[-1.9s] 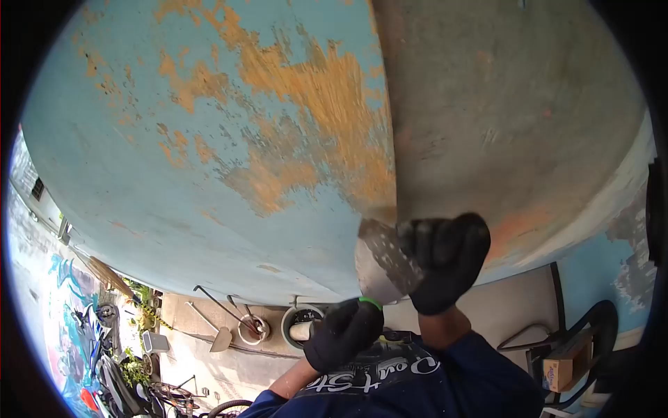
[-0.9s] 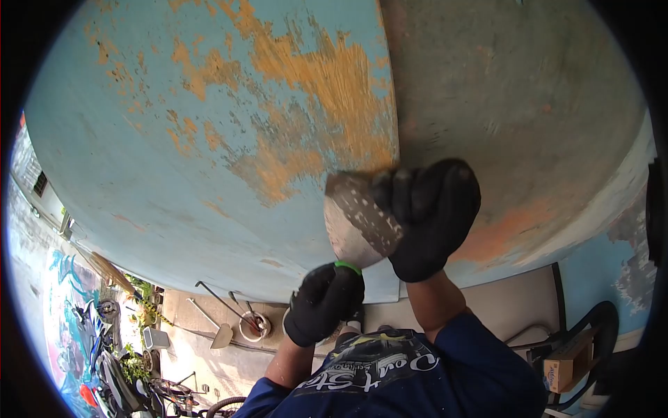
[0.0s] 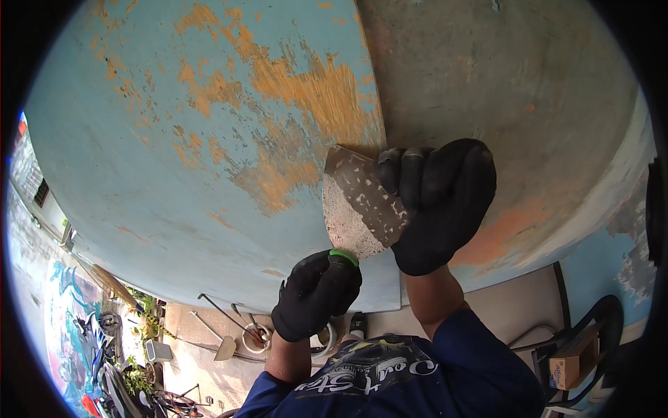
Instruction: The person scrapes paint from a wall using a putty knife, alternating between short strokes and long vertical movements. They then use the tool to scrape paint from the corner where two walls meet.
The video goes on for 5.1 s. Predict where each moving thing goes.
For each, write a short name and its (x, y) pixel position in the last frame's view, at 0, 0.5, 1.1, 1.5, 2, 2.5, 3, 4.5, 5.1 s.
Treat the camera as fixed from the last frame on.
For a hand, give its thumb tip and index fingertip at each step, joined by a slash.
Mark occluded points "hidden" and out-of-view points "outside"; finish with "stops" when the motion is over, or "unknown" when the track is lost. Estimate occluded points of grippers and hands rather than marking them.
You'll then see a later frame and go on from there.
putty knife with green and black handle: (355, 219) (386, 234) (373, 261) (378, 273) (363, 258) (373, 267) (374, 264) (378, 266) (372, 262)
left hand: (343, 271)/(352, 278) (365, 277)/(375, 285) (361, 299)/(369, 307) (364, 306)/(372, 313) (349, 302)/(352, 303) (355, 299)/(364, 301) (365, 302)/(373, 311) (367, 302)/(377, 313) (360, 296)/(369, 309)
right hand: (463, 152)/(434, 186) (524, 188)/(486, 221) (463, 211)/(437, 243) (451, 226)/(432, 253) (456, 205)/(424, 242) (453, 209)/(430, 240) (447, 216)/(431, 244) (448, 209)/(433, 240) (442, 207)/(429, 238)

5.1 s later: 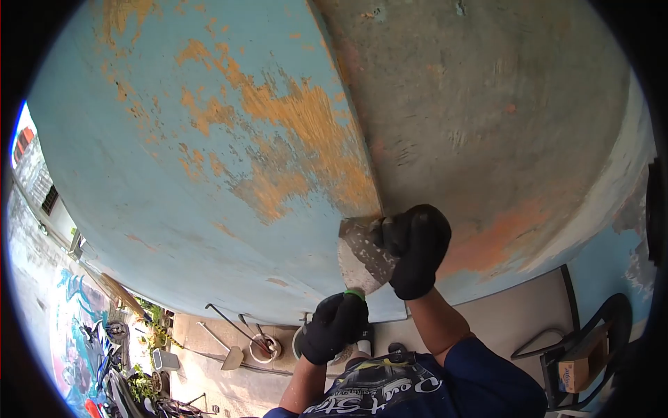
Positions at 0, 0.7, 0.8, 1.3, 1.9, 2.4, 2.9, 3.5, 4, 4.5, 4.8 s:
right hand: (424, 211)/(413, 242) (440, 228)/(423, 256) (432, 223)/(415, 250) (432, 230)/(417, 257) (429, 223)/(414, 252) (423, 219)/(404, 246) (437, 233)/(414, 260) (423, 236)/(412, 261) (408, 221)/(398, 249) (415, 228)/(407, 252) (412, 224)/(404, 248)

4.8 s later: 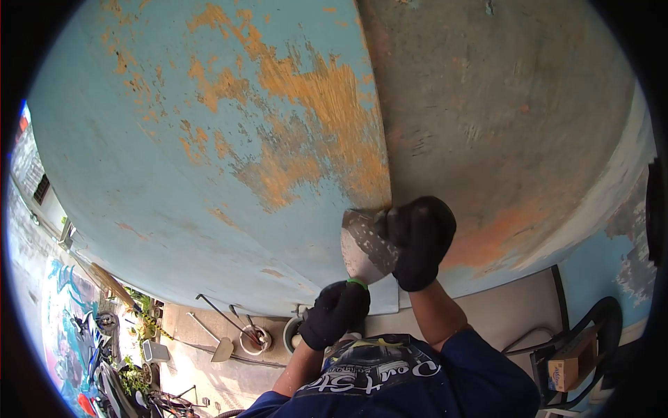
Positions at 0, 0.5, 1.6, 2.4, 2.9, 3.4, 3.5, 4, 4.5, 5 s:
putty knife with green and black handle: (364, 257) (375, 269) (352, 254) (376, 261) (373, 259) (365, 252) (349, 241) (384, 264) (361, 248) (345, 232)
left hand: (355, 286)/(365, 302) (360, 298)/(367, 311) (345, 284)/(357, 300) (366, 291)/(374, 305) (363, 291)/(373, 306) (362, 285)/(370, 300) (347, 275)/(355, 285) (375, 287)/(386, 297) (360, 274)/(365, 288) (346, 266)/(352, 271)
right hand: (427, 216)/(417, 240) (441, 236)/(428, 255) (404, 193)/(397, 223) (449, 209)/(431, 240) (441, 206)/(425, 238) (421, 201)/(403, 226) (412, 197)/(396, 221) (463, 218)/(442, 243) (442, 202)/(425, 232) (435, 178)/(413, 214)

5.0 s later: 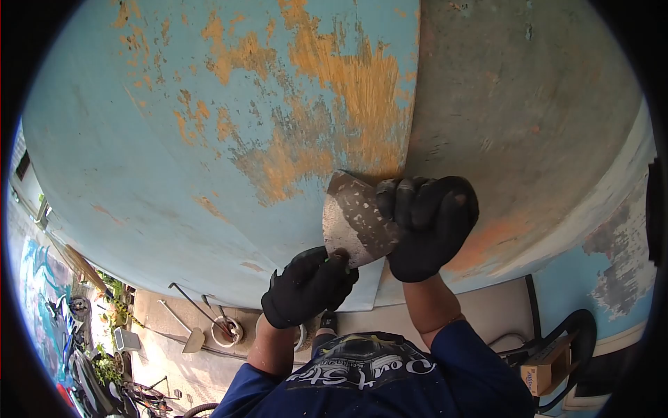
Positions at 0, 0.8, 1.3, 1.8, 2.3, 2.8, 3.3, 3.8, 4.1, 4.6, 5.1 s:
putty knife with green and black handle: (352, 234) (370, 260) (373, 262) (368, 275) (380, 278) (391, 266) (394, 226) (389, 267) (394, 268) (395, 259) (395, 249)
left hand: (345, 269)/(350, 273) (362, 294)/(362, 297) (366, 289)/(377, 290) (350, 276)/(358, 275) (347, 280)/(363, 273) (374, 257)/(380, 246) (372, 245)/(363, 192) (368, 260)/(377, 240) (380, 253)/(386, 243) (379, 240)/(383, 250) (375, 229)/(381, 233)
right hand: (460, 188)/(431, 221) (475, 236)/(445, 258) (483, 247)/(457, 212) (378, 335)/(374, 310) (369, 342)/(365, 322) (361, 318)/(376, 296) (350, 297)/(367, 273) (355, 325)/(360, 310) (371, 317)/(370, 304) (369, 310)/(374, 292) (369, 304)/(379, 288)

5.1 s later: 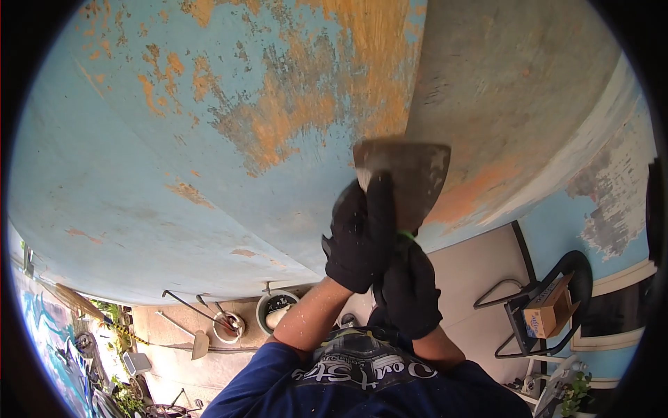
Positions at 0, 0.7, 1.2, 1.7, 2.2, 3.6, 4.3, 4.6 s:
putty knife with green and black handle: (403, 202) (399, 214) (398, 220) (397, 215) (400, 219) (393, 223) (391, 223) (401, 220)
left hand: (381, 182)/(386, 187) (381, 213)/(384, 185) (383, 217)/(386, 191) (383, 205)/(385, 198) (386, 207)/(387, 195) (375, 219)/(377, 194) (377, 199)/(373, 208) (388, 206)/(391, 205)
right hand: (383, 266)/(393, 246) (378, 280)/(384, 260) (379, 283)/(379, 261) (382, 266)/(379, 260) (389, 265)/(381, 261) (378, 280)/(378, 263) (368, 284)/(372, 263) (378, 282)/(378, 265)

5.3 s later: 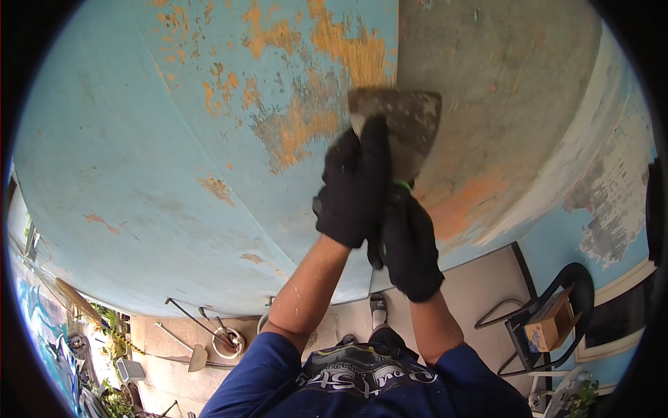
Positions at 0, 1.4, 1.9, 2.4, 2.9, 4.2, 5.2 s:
putty knife with green and black handle: (398, 152) (397, 145) (384, 174) (390, 213) (390, 215) (382, 223) (398, 203)
left hand: (375, 167)/(377, 127) (378, 165)/(372, 112) (363, 182)/(361, 147) (377, 216)/(373, 189) (377, 210)/(375, 191) (374, 212)/(372, 203) (381, 205)/(383, 172)
right hand: (389, 208)/(380, 209) (371, 237)/(376, 209) (364, 232)/(367, 214) (372, 259)/(370, 259) (382, 260)/(380, 259) (366, 276)/(368, 263) (386, 249)/(378, 247)

